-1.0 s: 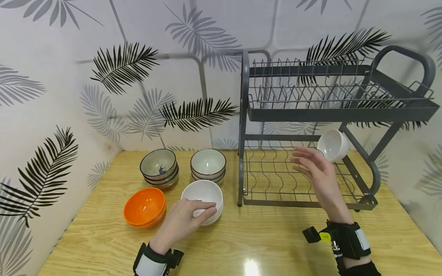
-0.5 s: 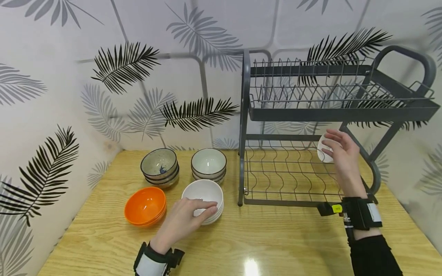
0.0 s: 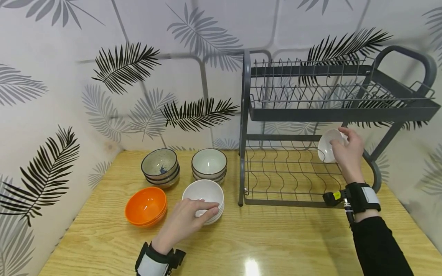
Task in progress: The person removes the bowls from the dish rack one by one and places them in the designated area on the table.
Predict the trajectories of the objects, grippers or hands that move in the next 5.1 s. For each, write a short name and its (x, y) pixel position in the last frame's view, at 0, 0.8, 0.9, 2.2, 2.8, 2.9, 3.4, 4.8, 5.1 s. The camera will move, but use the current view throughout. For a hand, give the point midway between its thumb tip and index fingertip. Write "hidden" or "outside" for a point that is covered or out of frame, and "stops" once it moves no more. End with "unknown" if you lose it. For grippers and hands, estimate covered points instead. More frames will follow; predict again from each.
white bowl: (331, 146) (330, 146) (330, 146) (331, 144) (322, 139) (317, 141) (301, 148) (253, 191) (243, 194)
left hand: (220, 203) (220, 203) (220, 203) (219, 202) (219, 200) (219, 199) (223, 191) (251, 209) (243, 211)
right hand: (329, 134) (328, 135) (327, 136) (320, 127) (332, 126) unknown

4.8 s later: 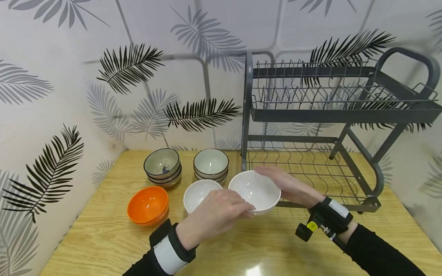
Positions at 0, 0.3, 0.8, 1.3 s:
white bowl: (254, 192) (244, 194) (213, 193) hidden
left hand: (252, 209) (244, 211) (218, 209) unknown
right hand: (252, 169) (254, 170) (274, 177) unknown

